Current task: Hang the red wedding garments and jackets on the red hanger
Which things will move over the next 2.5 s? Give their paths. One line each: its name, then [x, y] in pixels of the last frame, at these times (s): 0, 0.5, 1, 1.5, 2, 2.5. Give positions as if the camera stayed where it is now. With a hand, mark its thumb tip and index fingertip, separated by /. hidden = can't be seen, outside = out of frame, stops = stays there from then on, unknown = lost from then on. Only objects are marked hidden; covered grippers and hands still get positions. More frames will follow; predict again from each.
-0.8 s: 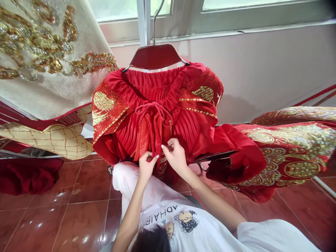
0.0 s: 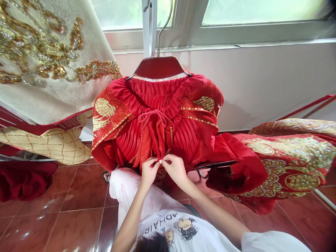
red pleated skirt with drawstring and gold panels: [159, 130] [159, 133] [158, 140] [157, 136] stops
left hand: [160, 161]/[162, 160] [156, 159]/[157, 163] [155, 152]/[155, 158] [108, 103]/[103, 89] [103, 110]/[93, 100] [104, 112]/[92, 101]
right hand: [162, 160]/[162, 163] [154, 156]/[156, 160] [150, 118]/[149, 123] [206, 106]/[221, 90] [179, 139]/[184, 124] [181, 148]/[184, 138]

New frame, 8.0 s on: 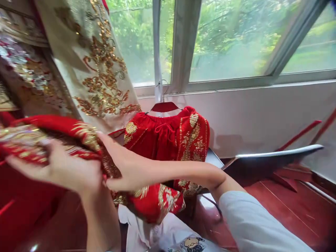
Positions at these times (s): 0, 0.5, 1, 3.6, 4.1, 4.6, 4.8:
red jacket with gold embroidery: [89, 157] [98, 172] [116, 145] [112, 151] [123, 150] [122, 143] [131, 119]
right hand: [109, 192]/[92, 139] [102, 151]/[89, 126] [109, 99]/[105, 103] [135, 123]/[136, 122] [139, 112]/[134, 116] [145, 110]/[143, 110] [145, 95]/[144, 96]

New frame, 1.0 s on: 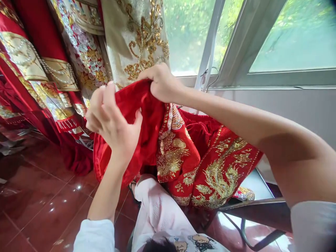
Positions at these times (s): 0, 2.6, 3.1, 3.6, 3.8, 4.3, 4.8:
red jacket with gold embroidery: [144, 133] [139, 136] [148, 138] [149, 132] [162, 108] [172, 139] [166, 138]
right hand: [146, 84]/[141, 89] [165, 114]/[166, 113] [172, 103]/[166, 106] [179, 101]/[176, 101] [184, 84]/[182, 84] [189, 95]/[185, 96] [231, 83]/[222, 85]

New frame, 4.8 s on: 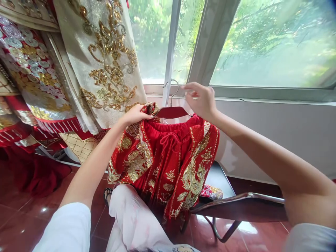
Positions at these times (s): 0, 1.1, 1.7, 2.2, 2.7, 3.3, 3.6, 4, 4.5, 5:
red jacket with gold embroidery: [132, 150] [133, 149] [134, 154] [134, 153] [134, 147] [134, 146] [132, 144] [132, 142] [133, 140] [136, 142]
left hand: [152, 119]/[151, 116] [156, 114]/[155, 115] [156, 116]/[153, 117] [163, 127]/[158, 128] [166, 124]/[161, 131] [182, 117]/[180, 129] [181, 122]/[178, 130] [158, 124]/[160, 121] [168, 125]/[160, 124] [170, 126]/[163, 129]
right hand: [186, 98]/[181, 98] [175, 118]/[171, 119] [172, 125]/[169, 128] [179, 123]/[175, 125] [181, 130]/[179, 130] [185, 128]/[186, 132] [182, 126]/[183, 132] [179, 124]/[194, 127] [181, 123]/[194, 127] [204, 108]/[211, 115]

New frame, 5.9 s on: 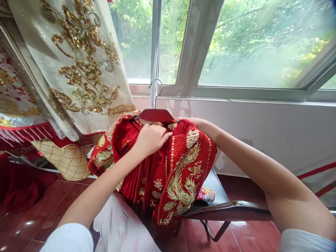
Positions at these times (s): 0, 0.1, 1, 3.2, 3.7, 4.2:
red jacket with gold embroidery: [113, 143] [110, 146] [112, 146] [117, 164] stops
left hand: [167, 133]/[160, 135] [158, 137]/[152, 135] [154, 136]/[151, 138] [140, 108]/[136, 119] [140, 112]/[136, 119] [141, 114]/[137, 119]

